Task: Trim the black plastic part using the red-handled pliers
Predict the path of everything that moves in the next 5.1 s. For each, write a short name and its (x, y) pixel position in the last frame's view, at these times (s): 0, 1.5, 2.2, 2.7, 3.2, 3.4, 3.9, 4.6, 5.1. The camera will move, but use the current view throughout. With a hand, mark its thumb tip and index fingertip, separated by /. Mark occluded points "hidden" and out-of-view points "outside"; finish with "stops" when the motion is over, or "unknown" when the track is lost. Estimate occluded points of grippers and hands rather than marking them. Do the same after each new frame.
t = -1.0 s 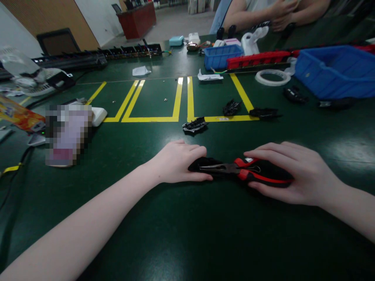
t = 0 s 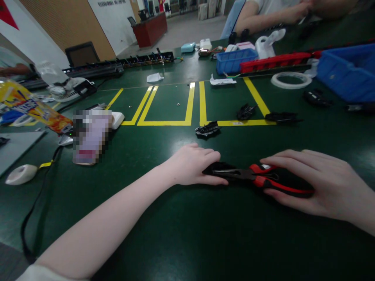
red-handled needle-nose pliers: (260, 176) (258, 175) (258, 176) (258, 176) (260, 175) (263, 176) (279, 176) (273, 195) (267, 197)
left hand: (228, 183)/(212, 167) (228, 184)/(212, 168) (227, 184)/(212, 168) (228, 184)/(212, 168) (228, 185)/(212, 168) (228, 185)/(212, 168) (224, 183)/(217, 162) (294, 212)/(305, 222) (286, 215)/(283, 211)
right hand: (270, 187)/(265, 162) (269, 184)/(259, 160) (269, 184)/(259, 161) (269, 186)/(260, 162) (272, 181)/(262, 158) (274, 185)/(265, 160) (282, 182)/(283, 156) (303, 215)/(283, 178) (287, 214)/(271, 183)

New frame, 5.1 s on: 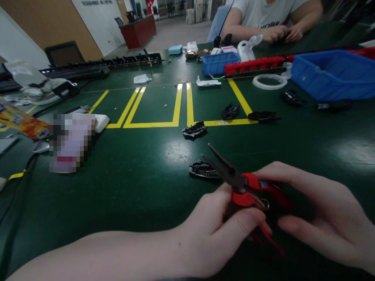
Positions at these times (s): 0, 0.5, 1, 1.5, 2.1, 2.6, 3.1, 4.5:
red-handled needle-nose pliers: (248, 194) (234, 195) (241, 197) (260, 161) (249, 170) (246, 178) stops
black plastic part: (205, 170) (205, 170) (205, 170) (203, 170) (201, 169) (202, 172) (202, 173) (202, 177)
left hand: (264, 210)/(263, 206) (255, 205)/(249, 199) (266, 217)/(263, 200) (219, 190)/(220, 169) (207, 179)/(200, 163) (208, 184)/(197, 169) (209, 185)/(198, 169) (209, 190)/(198, 173)
right hand: (266, 209)/(251, 180) (256, 210)/(242, 171) (260, 216)/(256, 173) (264, 171)/(264, 145) (256, 178)/(249, 153) (256, 184)/(244, 162) (254, 187)/(242, 166) (256, 186)/(243, 166)

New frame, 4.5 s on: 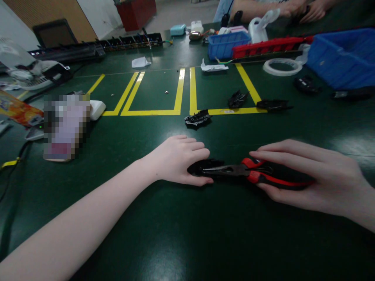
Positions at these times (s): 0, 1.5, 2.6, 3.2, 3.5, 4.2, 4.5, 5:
red-handled needle-nose pliers: (253, 171) (262, 170) (269, 196) (259, 165) (251, 166) (252, 171) (254, 173) (250, 175)
black plastic part: (205, 168) (206, 167) (217, 172) (211, 167) (204, 167) (194, 167) stops
left hand: (212, 181)/(201, 164) (211, 178)/(202, 160) (299, 216)/(304, 205) (217, 190)/(213, 145) (208, 185)/(213, 147) (202, 183)/(196, 162) stops
right hand: (263, 178)/(251, 156) (267, 175)/(258, 152) (268, 201)/(290, 161) (268, 175)/(270, 140) (260, 174)/(257, 144) (260, 181)/(254, 150) (261, 182)/(253, 150) (260, 189)/(254, 157)

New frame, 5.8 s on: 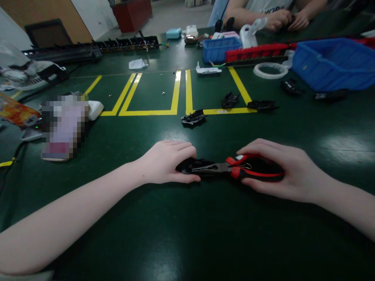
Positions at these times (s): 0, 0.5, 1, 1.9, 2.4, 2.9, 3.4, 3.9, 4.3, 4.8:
right hand: (244, 177)/(238, 157) (244, 180)/(237, 153) (245, 176)/(239, 149) (245, 176)/(239, 150) (244, 179)/(237, 155) (244, 180)/(237, 157) (244, 178)/(238, 150) stops

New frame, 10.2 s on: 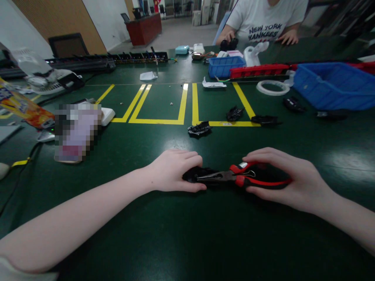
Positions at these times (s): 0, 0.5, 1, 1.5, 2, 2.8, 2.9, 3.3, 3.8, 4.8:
right hand: (249, 185)/(245, 161) (250, 189)/(245, 166) (253, 192)/(242, 167) (252, 190)/(244, 166) (251, 185)/(242, 161) (252, 182)/(246, 159) (253, 182)/(248, 161) (251, 183)/(245, 162) (252, 187)/(245, 165) (252, 188)/(245, 166)

